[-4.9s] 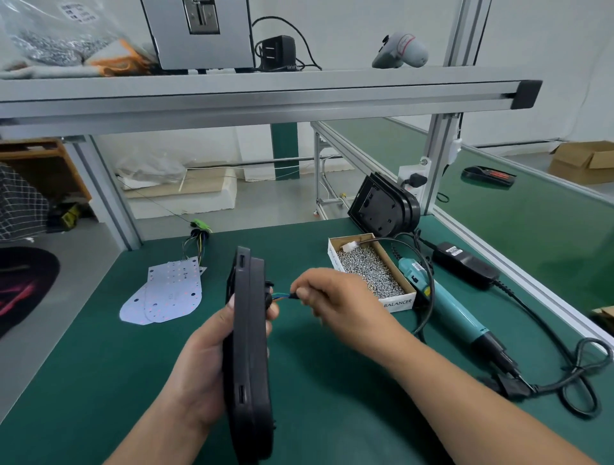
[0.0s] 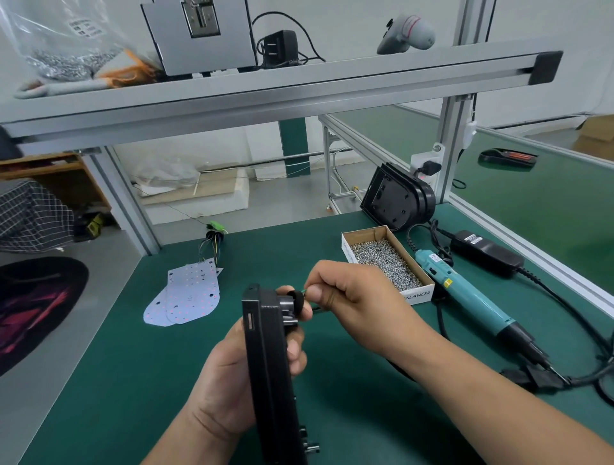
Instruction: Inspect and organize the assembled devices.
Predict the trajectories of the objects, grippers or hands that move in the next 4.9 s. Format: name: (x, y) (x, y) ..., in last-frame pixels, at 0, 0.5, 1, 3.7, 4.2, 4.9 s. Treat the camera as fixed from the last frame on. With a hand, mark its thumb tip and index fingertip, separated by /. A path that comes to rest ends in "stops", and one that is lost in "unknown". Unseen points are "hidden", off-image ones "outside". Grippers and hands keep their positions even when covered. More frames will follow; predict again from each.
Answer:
black lamp housing with white LED board: hidden hidden (276, 370) hidden hidden (283, 360)
black cable with white connector: (398, 369) (399, 377) (390, 385) (384, 399) (391, 388) (399, 393)
right hand: (312, 289)/(318, 301) (302, 307)/(290, 280) (302, 298)/(287, 277) (300, 294)/(280, 275) (301, 298)/(280, 276) (305, 295)/(282, 273)

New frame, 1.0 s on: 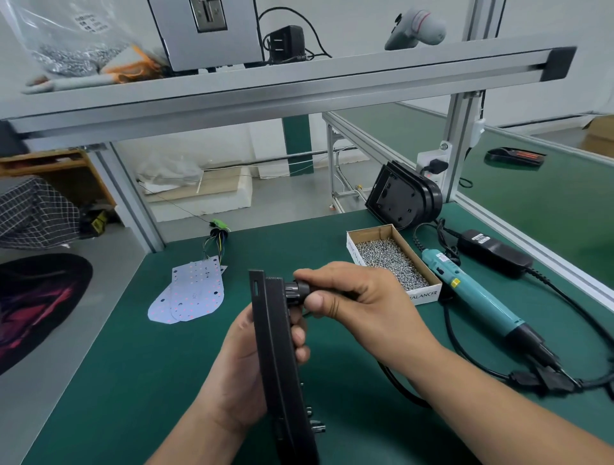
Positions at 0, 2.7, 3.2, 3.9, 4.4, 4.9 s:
black lamp housing with white LED board: (283, 369) hidden hidden (290, 359) (301, 342) (309, 347)
black cable with white connector: (398, 385) (392, 399) (399, 389) (408, 394) (392, 379) (404, 402)
right hand: (308, 296)/(294, 275) (306, 292)/(287, 273) (307, 296)/(286, 274) (312, 293)/(289, 271) (340, 259)/(316, 256) (310, 292)/(298, 282)

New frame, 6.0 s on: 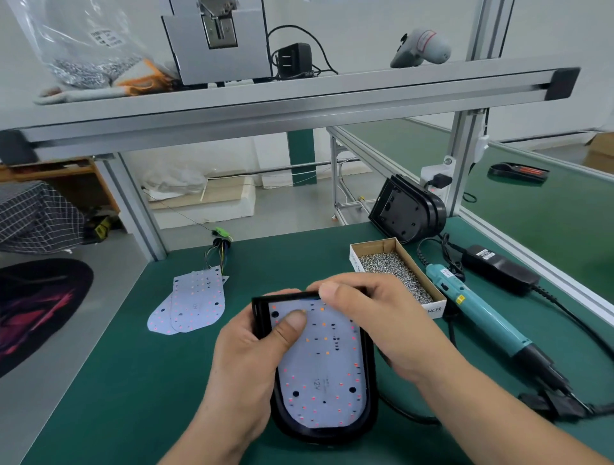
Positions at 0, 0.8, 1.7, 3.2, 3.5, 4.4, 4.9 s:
black lamp housing with white LED board: (319, 366) (332, 387) (326, 400) stops
teal electric screwdriver: (487, 318) hidden (490, 279) (498, 277) (495, 269) (418, 284) (423, 279)
black cable with white connector: (413, 416) (395, 448) stops
small silver screw: hidden hidden hidden (325, 248) (329, 275) (342, 361) (343, 363)
left hand: (303, 317)/(299, 298) (310, 334)/(299, 317) (363, 292)/(364, 291) (337, 247)/(343, 246) (314, 344)/(318, 335) (331, 378)/(340, 375) (332, 380)/(337, 373)
right hand: (325, 288)/(315, 298) (384, 265)/(391, 272) (461, 263)/(445, 272) (479, 252)/(456, 256) (474, 238)/(466, 234) (405, 247)/(397, 254) (402, 249)/(394, 256)

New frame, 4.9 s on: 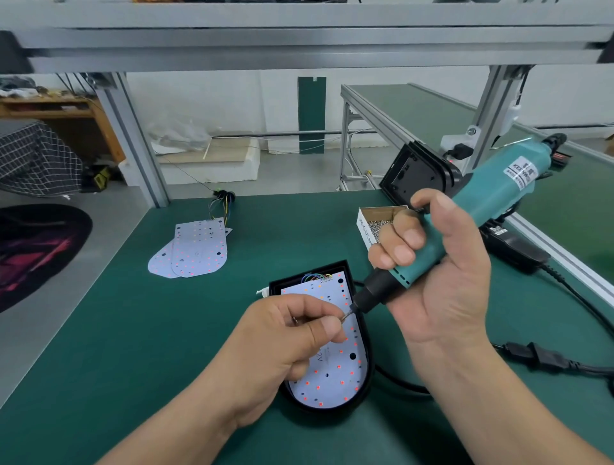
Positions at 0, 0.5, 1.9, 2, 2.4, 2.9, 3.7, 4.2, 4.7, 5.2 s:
teal electric screwdriver: (456, 221) (435, 238) (385, 244) (383, 243) (373, 244) (379, 268) (457, 228) (455, 230) (456, 229) (448, 229)
small silver screw: (343, 317) (341, 315) (330, 373) stops
left hand: (336, 327)/(341, 322) (338, 328)/(339, 306) (332, 324)/(293, 331) (333, 322)/(293, 328) (308, 319)/(287, 329) (318, 315)/(301, 317) (310, 280)/(312, 290) (339, 318)/(355, 313) (340, 325)/(353, 315) (328, 311)/(335, 302)
right hand: (426, 200)/(417, 206) (422, 201)/(406, 217) (342, 253)/(345, 256) (339, 256)/(341, 261) (314, 292)/(332, 296) (312, 315)/(304, 289) (440, 197)/(433, 207) (443, 195)/(433, 206) (439, 198)/(431, 206) (436, 193)/(416, 207)

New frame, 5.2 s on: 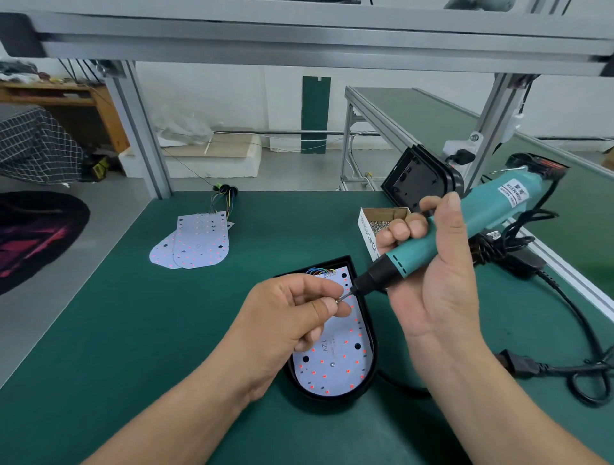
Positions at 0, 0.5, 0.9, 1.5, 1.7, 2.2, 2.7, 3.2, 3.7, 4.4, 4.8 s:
teal electric screwdriver: (451, 230) (455, 234) (465, 222) (460, 224) (460, 225) (453, 225) (455, 226) (455, 225) (450, 219) (463, 222) (456, 226)
small silver screw: (339, 300) (352, 289) hidden hidden hidden (353, 293) (352, 294) (349, 294) hidden hidden hidden
left hand: (329, 306)/(337, 298) (323, 285)/(336, 282) (359, 315)/(326, 322) (354, 297)/(338, 269) (362, 294)/(355, 275) (355, 295)/(348, 304) (355, 297)/(343, 306) (354, 296)/(339, 307) (348, 297)/(328, 307) (322, 278)/(326, 283) (294, 270)/(307, 259)
right hand: (441, 195)/(421, 208) (465, 194)/(441, 208) (446, 193)/(436, 207) (450, 191)/(439, 203) (450, 191)/(439, 202) (438, 194)/(426, 203) (438, 193)/(428, 206) (436, 194)/(427, 205) (413, 200)/(406, 210) (449, 193)/(439, 203) (439, 194)/(429, 206)

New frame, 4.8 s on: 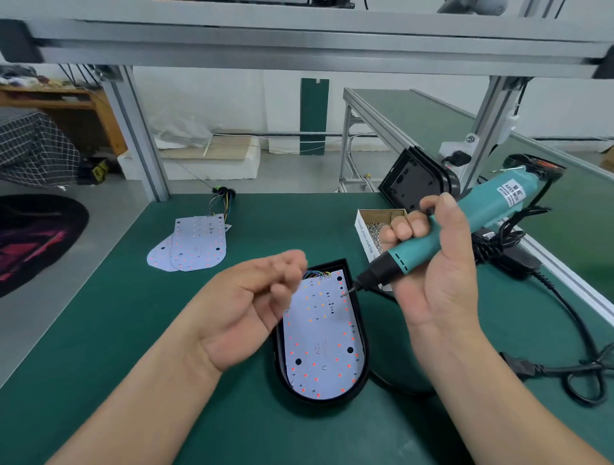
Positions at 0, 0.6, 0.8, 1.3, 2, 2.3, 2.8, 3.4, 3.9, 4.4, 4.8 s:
teal electric screwdriver: (449, 228) (454, 226) (452, 228) (449, 228) (448, 229) (448, 228) (439, 228) (435, 233) (434, 232) (431, 237) (437, 235)
left hand: (289, 272)/(302, 261) (326, 291)/(337, 299) (323, 301)/(344, 296) (330, 308)/(340, 298) (330, 308)/(340, 295) (326, 306)/(338, 293) (315, 304)/(334, 290) (315, 302)/(335, 287) (316, 302)/(334, 288) (324, 303)/(337, 276) (320, 303)/(333, 280)
right hand: (432, 197)/(422, 208) (441, 193)/(431, 205) (440, 195)/(429, 205) (433, 198)/(426, 207) (433, 198)/(423, 209) (432, 194)/(420, 207) (426, 193)/(410, 205) (430, 197)/(412, 211) (432, 198)/(411, 211) (445, 201)/(413, 214) (453, 198)/(421, 211)

